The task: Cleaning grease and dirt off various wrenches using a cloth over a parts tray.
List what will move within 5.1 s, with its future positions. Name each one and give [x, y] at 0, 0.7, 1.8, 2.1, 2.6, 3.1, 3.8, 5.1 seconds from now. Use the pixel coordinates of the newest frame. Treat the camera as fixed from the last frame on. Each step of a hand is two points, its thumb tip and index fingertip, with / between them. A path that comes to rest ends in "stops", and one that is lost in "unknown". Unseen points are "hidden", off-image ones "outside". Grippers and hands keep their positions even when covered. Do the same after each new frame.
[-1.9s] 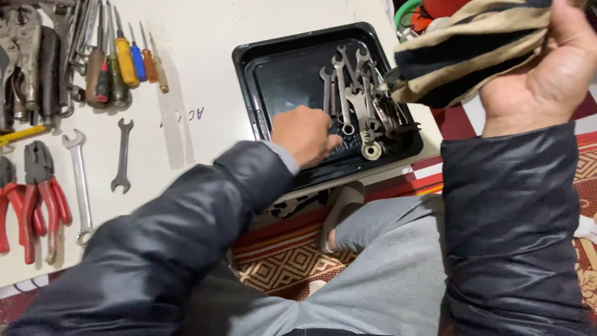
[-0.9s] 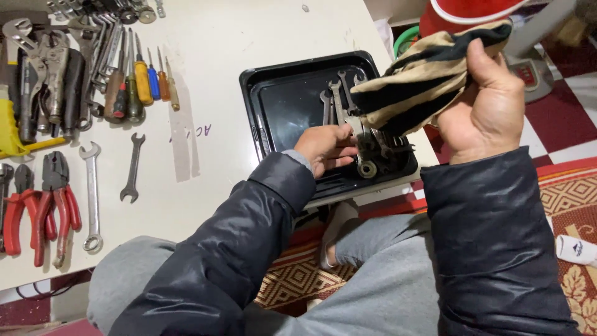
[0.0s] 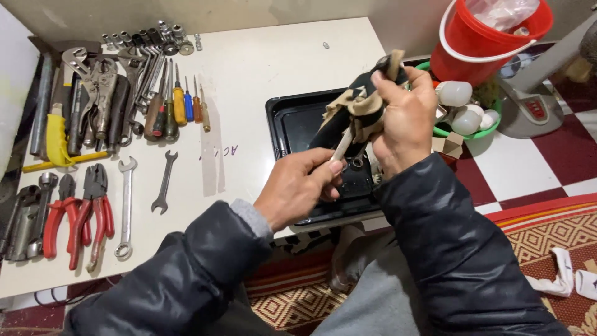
black and beige striped cloth: [362, 107] [311, 113] [300, 118] [316, 102] [323, 105] [320, 94] [327, 104] [296, 117]
long silver combination wrench: [347, 138] [318, 86] [307, 84] [318, 123] [310, 119] [305, 129] [312, 134] [291, 140]
left hand: [338, 163]/[347, 160] [305, 141]/[320, 143] [291, 145]/[306, 146] [309, 158]/[313, 170] [297, 139]/[317, 156] [301, 152]/[287, 167] [302, 157]/[290, 170] [277, 161]/[279, 164]
right hand: [378, 75]/[397, 70] [311, 98]/[308, 106] [291, 113]/[294, 115] [328, 71]/[326, 74] [327, 73]/[323, 79] [314, 79]/[315, 86] [331, 80]/[329, 80] [289, 139]/[287, 119]

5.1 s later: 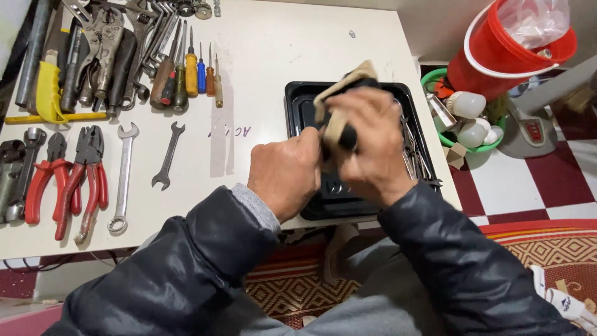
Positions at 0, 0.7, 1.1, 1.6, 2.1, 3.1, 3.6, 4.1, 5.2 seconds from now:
black and beige striped cloth: [340, 110] [363, 93] [400, 95] [368, 94] [370, 94] [347, 113] [392, 84] [380, 106] [334, 123]
long silver combination wrench: [323, 133] [338, 130] [346, 129] [337, 131] [337, 130] [319, 128] [333, 118] [342, 129] [314, 137]
left hand: [305, 153]/[307, 156] [333, 145]/[316, 163] [332, 152]/[316, 168] [327, 152]/[311, 166] [328, 150]/[312, 165] [308, 125]/[325, 113] [311, 127]/[333, 115] [321, 137]/[340, 127] [312, 128]/[308, 138]
right hand: [329, 133]/[328, 110] [358, 85]/[362, 88] [425, 60]/[379, 85] [365, 93]/[369, 101] [355, 81]/[365, 107] [340, 106]/[340, 84] [387, 81]/[416, 41] [402, 56]/[379, 66] [322, 115]/[332, 112]

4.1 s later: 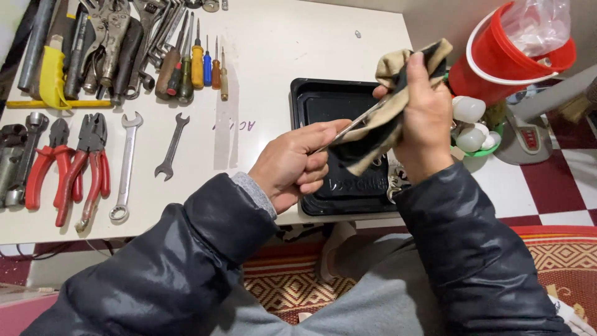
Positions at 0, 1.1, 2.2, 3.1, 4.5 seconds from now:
black and beige striped cloth: [392, 105] [347, 119] [390, 99] [396, 101] [334, 68]
long silver combination wrench: [353, 126] [325, 132] [346, 118] [354, 115] [305, 107]
left hand: [331, 133]/[350, 123] [322, 123]/[318, 133] [327, 127]/[345, 119] [336, 139]/[342, 125] [285, 92]/[311, 117]
right hand: [417, 54]/[392, 64] [335, 110]/[345, 108] [389, 73]/[404, 64] [432, 54]/[416, 59] [340, 80]/[331, 52]

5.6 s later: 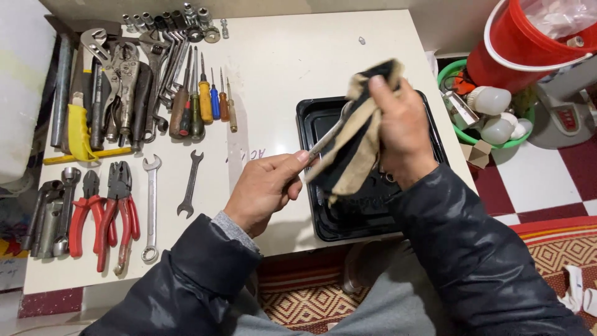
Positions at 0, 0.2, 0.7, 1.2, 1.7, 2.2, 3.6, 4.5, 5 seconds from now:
black and beige striped cloth: [359, 126] [362, 125] [365, 126] [370, 133] [427, 106] [371, 128] [387, 117] [376, 137] [348, 154]
long silver combination wrench: [322, 145] [319, 141] [325, 145] [332, 146] [319, 143] [326, 136] [318, 146] [324, 139] [263, 132]
left hand: [305, 150]/[314, 171] [302, 149]/[311, 167] [305, 152]/[317, 162] [313, 154]/[329, 164] [298, 154]/[315, 162] [310, 157]/[313, 152] [312, 162]/[309, 150] [308, 153]/[303, 135] [266, 121]/[290, 130]
right hand: [367, 78]/[359, 77] [375, 76]/[356, 91] [332, 128]/[346, 112] [345, 121]/[360, 103] [443, 67]/[463, 61] [360, 111]/[359, 107] [395, 93]/[374, 95] [367, 114]/[374, 110] [338, 123]/[342, 118]

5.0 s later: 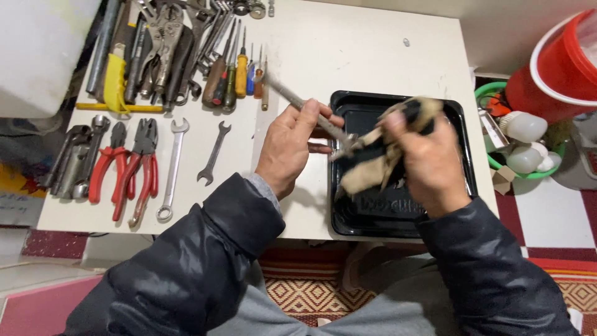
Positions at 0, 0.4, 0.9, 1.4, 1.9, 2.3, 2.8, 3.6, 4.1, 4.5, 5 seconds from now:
black and beige striped cloth: [387, 147] [354, 141] [438, 88] [408, 111] [441, 96] [357, 137] [426, 100] [353, 161] [411, 116] [441, 114] [463, 111]
long silver combination wrench: [306, 110] [345, 128] [358, 119] [370, 138] [372, 129] [360, 121] [372, 117] [366, 121] [366, 129] [382, 139] [388, 127]
left hand: [313, 98]/[332, 113] [344, 130]/[345, 157] [342, 138]/[359, 133] [357, 154]/[363, 146] [353, 144]/[362, 156] [337, 129]/[339, 152] [351, 135]/[358, 142] [324, 109]/[328, 157] [352, 146]/[355, 142] [363, 161]/[369, 160] [357, 145]/[369, 153]
right hand: [383, 114]/[387, 110] [339, 155]/[341, 110] [464, 84]/[477, 63] [403, 94]/[405, 87] [450, 86]/[457, 108] [331, 172]/[346, 111] [427, 103]/[425, 70] [336, 183]/[342, 135] [394, 116]/[402, 84] [429, 97]/[440, 97] [490, 90]/[453, 75]

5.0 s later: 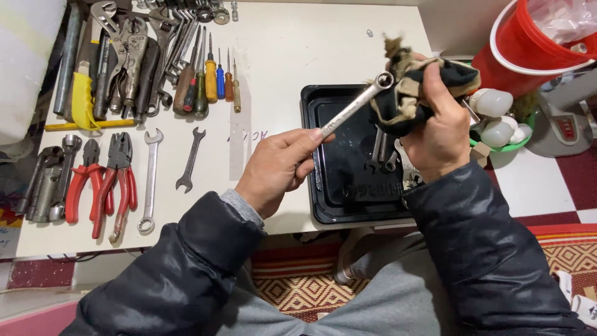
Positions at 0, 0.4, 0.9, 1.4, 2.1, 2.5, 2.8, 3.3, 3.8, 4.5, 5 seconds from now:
black and beige striped cloth: [415, 89] [389, 123] [393, 119] [371, 147] [362, 122] [402, 99] [415, 100] [379, 127] [394, 119] [395, 110] [390, 118]
long silver combination wrench: [347, 112] [341, 134] [346, 131] [302, 106] [324, 102] [352, 122] [369, 121] [369, 111] [372, 117] [363, 125] [365, 129]
left hand: [320, 133]/[335, 139] [318, 146]/[328, 143] [321, 149]/[328, 143] [303, 116]/[304, 95] [321, 128]/[332, 140] [329, 128]/[365, 149] [282, 101]/[370, 147] [344, 150]/[348, 151] [345, 153]/[355, 158] [348, 153]/[348, 154] [349, 163]/[358, 155]
right hand: [434, 65]/[402, 55] [375, 117]/[376, 114] [382, 91]/[386, 102] [350, 120]/[357, 127] [360, 104]/[329, 89] [389, 73]/[389, 62] [414, 75]/[407, 68] [375, 100]/[354, 110] [389, 88]/[377, 99] [387, 78]/[383, 82] [386, 82]/[373, 95]

